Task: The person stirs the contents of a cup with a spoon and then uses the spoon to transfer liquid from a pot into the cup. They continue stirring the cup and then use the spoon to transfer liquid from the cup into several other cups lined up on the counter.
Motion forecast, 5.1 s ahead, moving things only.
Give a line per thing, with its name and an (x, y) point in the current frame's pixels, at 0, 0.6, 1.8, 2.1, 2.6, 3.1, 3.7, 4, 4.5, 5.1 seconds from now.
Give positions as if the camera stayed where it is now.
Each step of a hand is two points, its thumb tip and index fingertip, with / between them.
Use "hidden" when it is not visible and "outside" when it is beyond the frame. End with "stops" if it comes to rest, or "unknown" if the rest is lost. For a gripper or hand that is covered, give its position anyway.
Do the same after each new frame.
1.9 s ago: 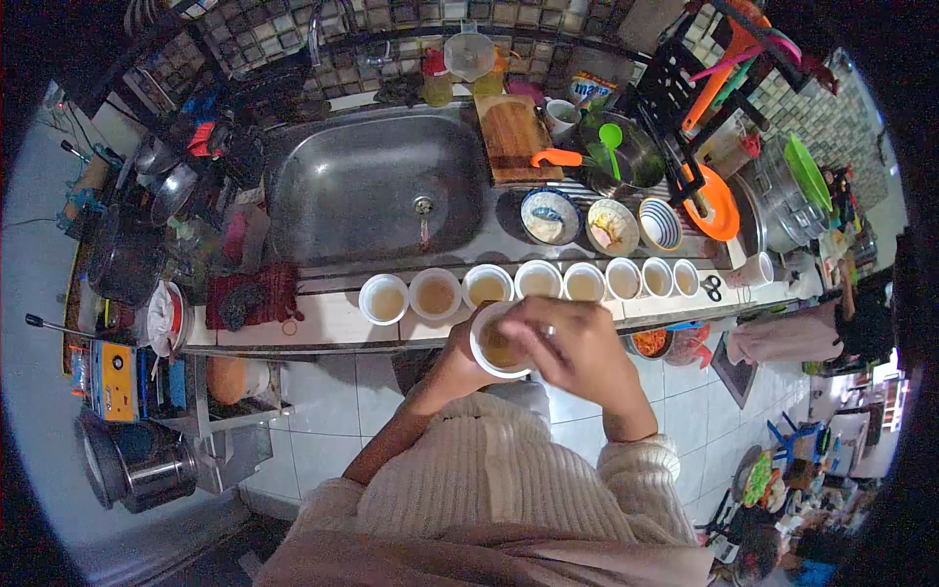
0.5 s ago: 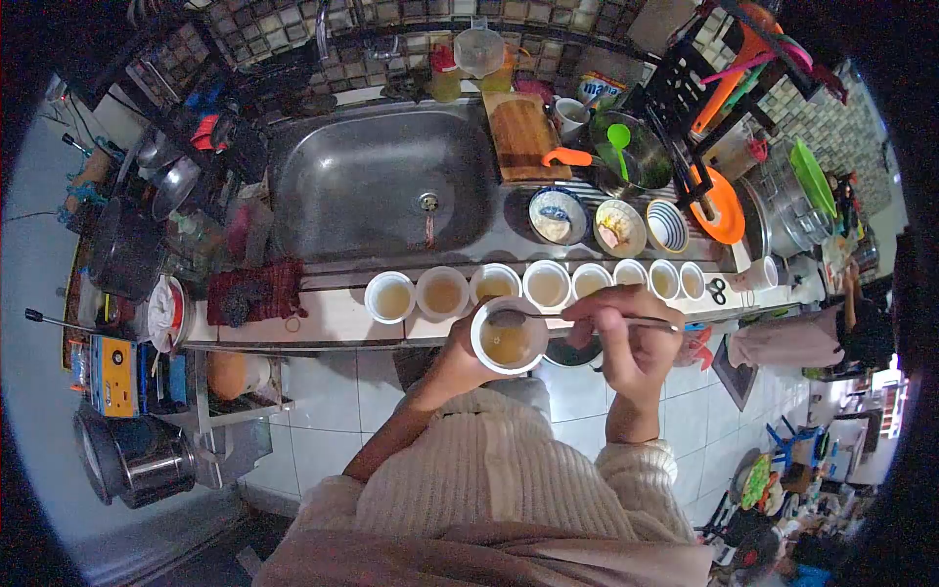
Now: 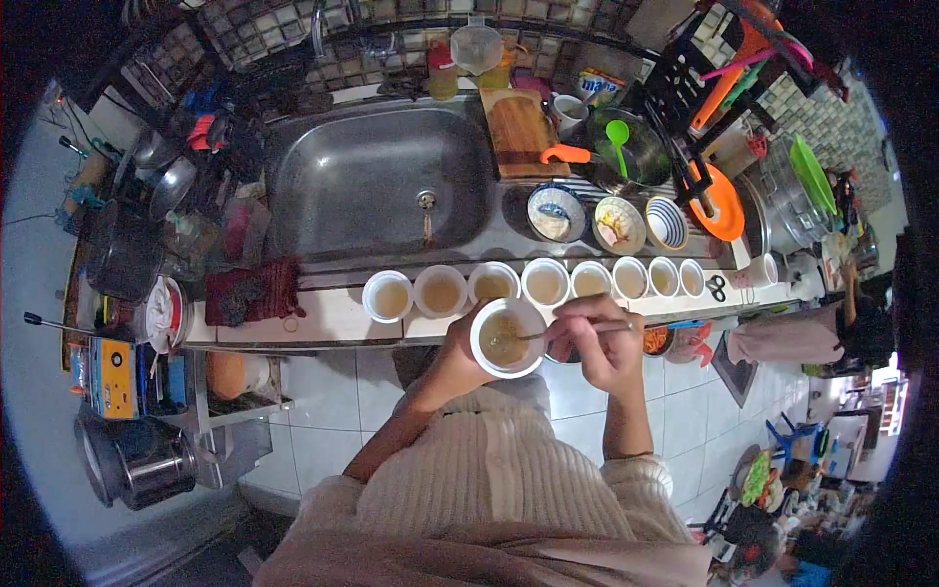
white plastic cup: (508, 338) (511, 332) (509, 326) (509, 327) (511, 328) (510, 325) (507, 325) (507, 324) (499, 317) (513, 330)
long metal spoon: (558, 333) (578, 320) (539, 334) (538, 337) (542, 344) (533, 340) (532, 340) (536, 330) (513, 329) (535, 337)
right hand: (565, 319)/(560, 321) (643, 281)/(639, 259) (547, 341)/(551, 332) (548, 345)/(551, 331) (551, 357)/(553, 352) (541, 344)/(532, 329) (529, 355)/(533, 340) (531, 335)/(535, 321) (520, 349)/(522, 337) (535, 344)/(541, 332)

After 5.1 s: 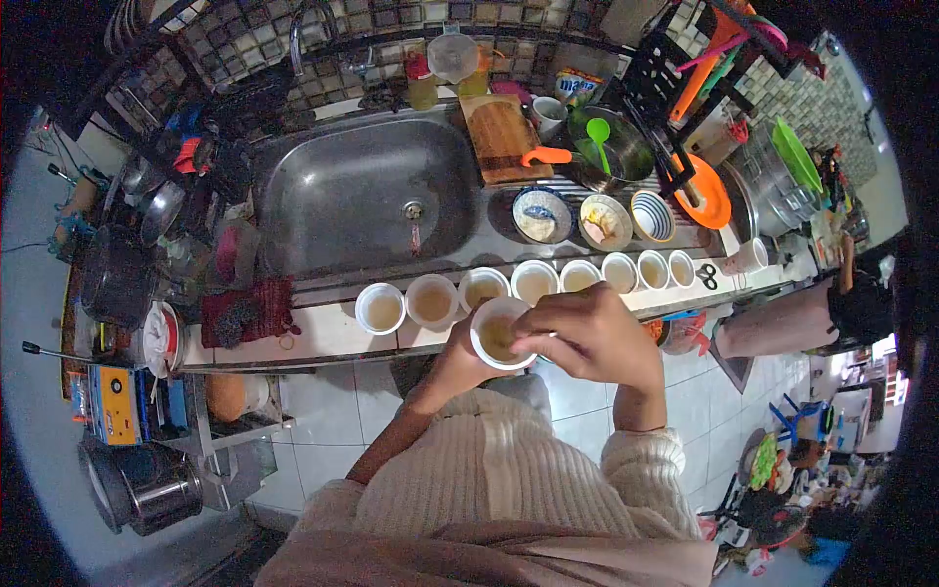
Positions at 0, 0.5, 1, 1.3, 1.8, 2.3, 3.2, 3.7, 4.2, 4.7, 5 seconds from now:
long metal spoon: (525, 339) (524, 323) (522, 315) (515, 296) (515, 302) (513, 313) (519, 311) (524, 315) (603, 308) (540, 339) (548, 357)
left hand: (529, 357)/(515, 309) (529, 354)/(515, 305) (528, 354)/(514, 303) (521, 354)/(504, 290) (516, 349)/(499, 303) (518, 351)/(498, 297) (521, 353)/(503, 300) (523, 351)/(505, 299) (525, 362)/(498, 292) (518, 348)/(506, 302) (515, 348)/(503, 300)
right hand: (526, 345)/(531, 333) (527, 316)/(533, 305) (529, 308)/(534, 302) (523, 295)/(524, 287) (523, 297)/(531, 291) (521, 308)/(528, 302) (529, 303)/(535, 297) (533, 313)/(535, 303) (648, 313)/(644, 304) (559, 363)/(563, 348) (567, 391)/(572, 372)

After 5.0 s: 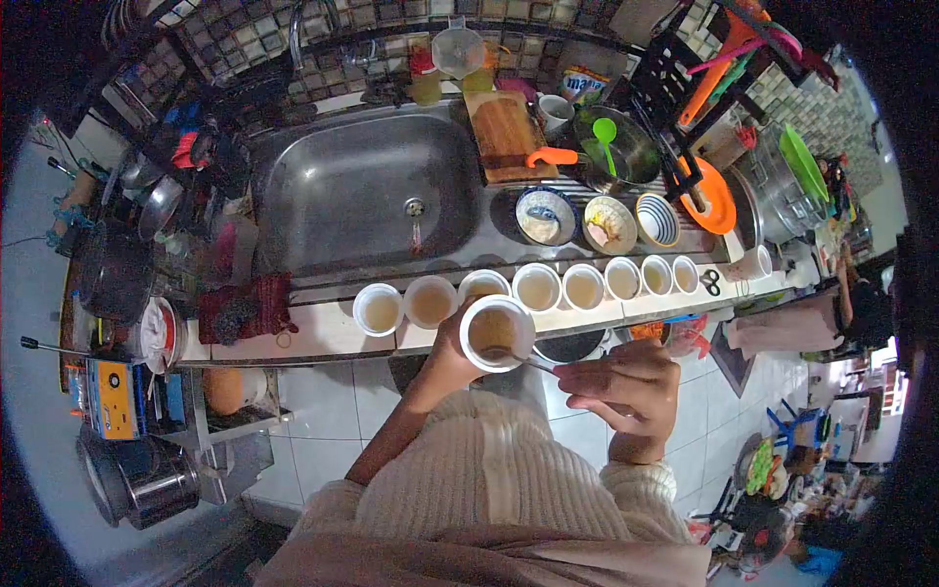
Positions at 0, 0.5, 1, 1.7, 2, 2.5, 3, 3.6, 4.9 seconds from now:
white plastic cup: (496, 333) (501, 334) (504, 338) (484, 337) (480, 335) (484, 344) (481, 343) (475, 340) (464, 328)
long metal spoon: (549, 370) (533, 338) (533, 363) (512, 361) (505, 345) (497, 356) (499, 360) (534, 357) (483, 362)
left hand: (515, 355)/(504, 306) (519, 360)/(505, 308) (523, 361)/(508, 306) (509, 362)/(492, 313) (510, 360)/(491, 310) (509, 368)/(494, 319) (508, 369)/(494, 317) (499, 362)/(484, 314) (487, 346)/(463, 296)
right hand: (566, 405)/(572, 386) (551, 370)/(551, 358) (544, 381)/(543, 366) (519, 377)/(526, 365) (518, 355)/(517, 336) (500, 372)/(507, 358) (503, 359)/(510, 350) (552, 388)/(565, 368) (482, 359)/(486, 346)

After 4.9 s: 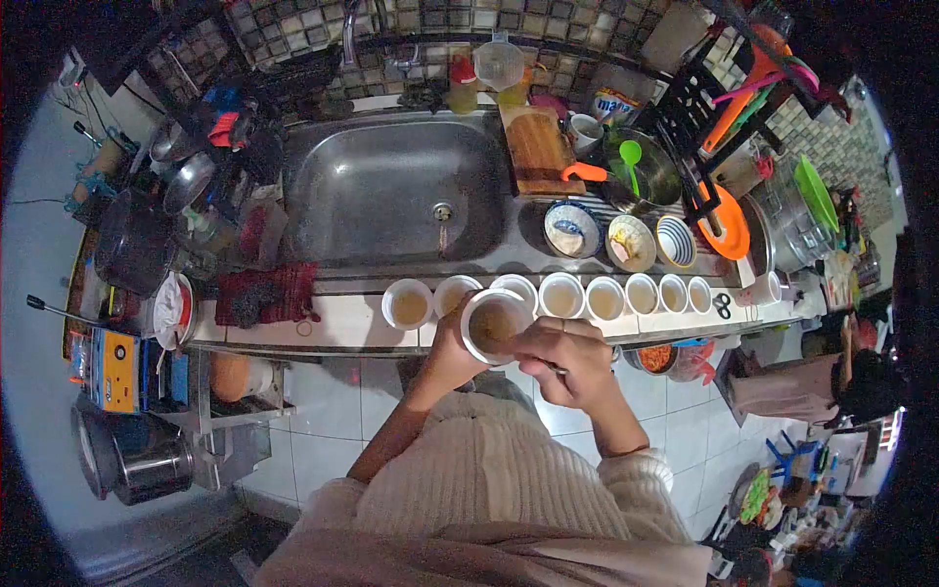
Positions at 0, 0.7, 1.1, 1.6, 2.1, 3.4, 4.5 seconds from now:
white plastic cup: (496, 326) (487, 326) (487, 324) (473, 325) (473, 318) (464, 319) (469, 325)
long metal spoon: (522, 352) (515, 325) (514, 307) (493, 323) (492, 328) (476, 301) (529, 319)
left hand: (516, 345)/(498, 294) (516, 354)/(500, 299) (517, 353)/(499, 297) (507, 353)/(487, 299) (504, 346)/(485, 290) (492, 351)/(469, 292) (499, 353)/(475, 296)
right hand: (522, 350)/(527, 337) (509, 332)/(518, 328) (506, 301)/(518, 297) (491, 319)/(501, 313) (492, 317)/(496, 321) (471, 302)/(476, 303) (620, 330)/(592, 309)

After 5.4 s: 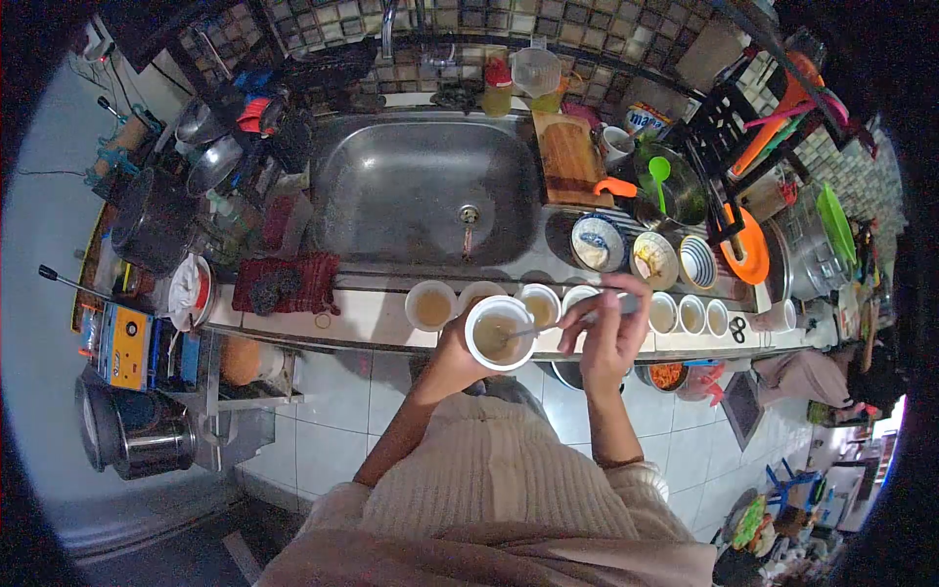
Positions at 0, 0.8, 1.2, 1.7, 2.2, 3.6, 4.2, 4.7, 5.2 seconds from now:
white plastic cup: (500, 333) (509, 342) (510, 344) (515, 340) (508, 333) (518, 344) (512, 348) (520, 352) (525, 344)
long metal spoon: (558, 326) (523, 346) (535, 330) (542, 331) (541, 332) (588, 355) (594, 363) (579, 376) (593, 363)
left hand: (523, 362)/(509, 304) (532, 371)/(523, 320) (537, 366)/(527, 313) (537, 369)/(528, 312) (533, 362)/(521, 311) (539, 370)/(527, 320) (537, 383)/(516, 321) (539, 379)/(529, 331) (548, 368)/(534, 324)
right hand: (598, 295)/(600, 277) (526, 348)/(527, 345) (541, 306)/(539, 302) (557, 300)/(558, 293) (565, 304)/(563, 294) (668, 351)/(667, 335) (679, 382)/(678, 366) (623, 412)/(632, 392) (675, 362)/(669, 353)

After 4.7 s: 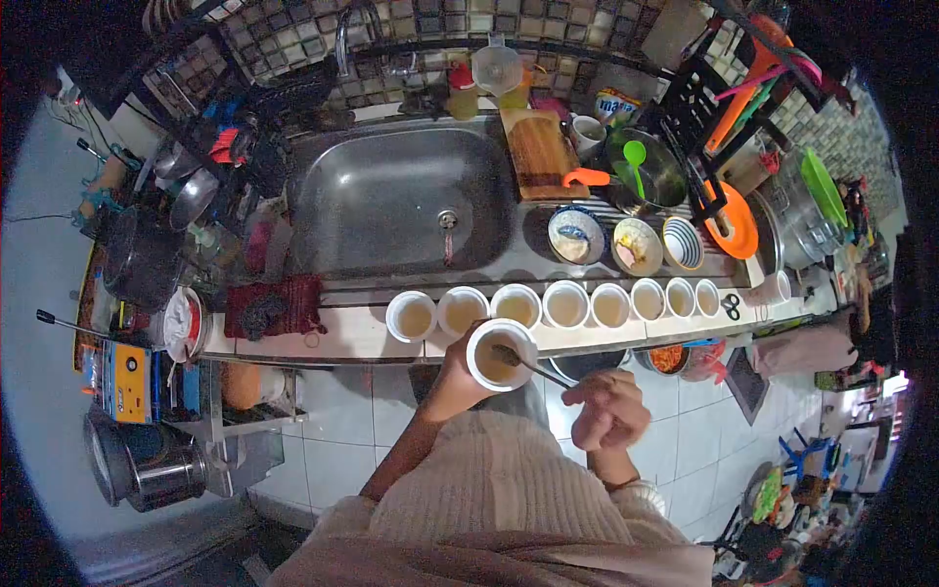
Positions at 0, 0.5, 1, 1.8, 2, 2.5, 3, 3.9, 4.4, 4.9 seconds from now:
white plastic cup: (500, 355) (505, 347) (515, 354) (508, 362) (511, 359) (521, 367) (513, 364) (503, 365) (497, 362) (491, 354)
long metal spoon: (552, 377) (573, 360) (594, 377) (532, 370) (523, 391) (537, 373) (542, 366) (523, 352) (508, 358) (503, 368)
left hand: (522, 381)/(508, 333) (530, 368)/(511, 326) (537, 380)/(524, 333) (529, 387)/(514, 336) (529, 387)/(515, 336) (541, 396)/(531, 340) (537, 392)/(524, 344) (528, 397)/(514, 336) (523, 387)/(511, 341) (520, 384)/(506, 333)
right hand: (601, 410)/(609, 389) (658, 352)/(651, 343) (657, 375)/(652, 362) (537, 387)/(539, 381) (528, 410)/(529, 409) (538, 371)/(542, 365) (563, 346)/(560, 358) (541, 338)/(544, 326) (512, 341)/(515, 338) (508, 350)/(507, 354)

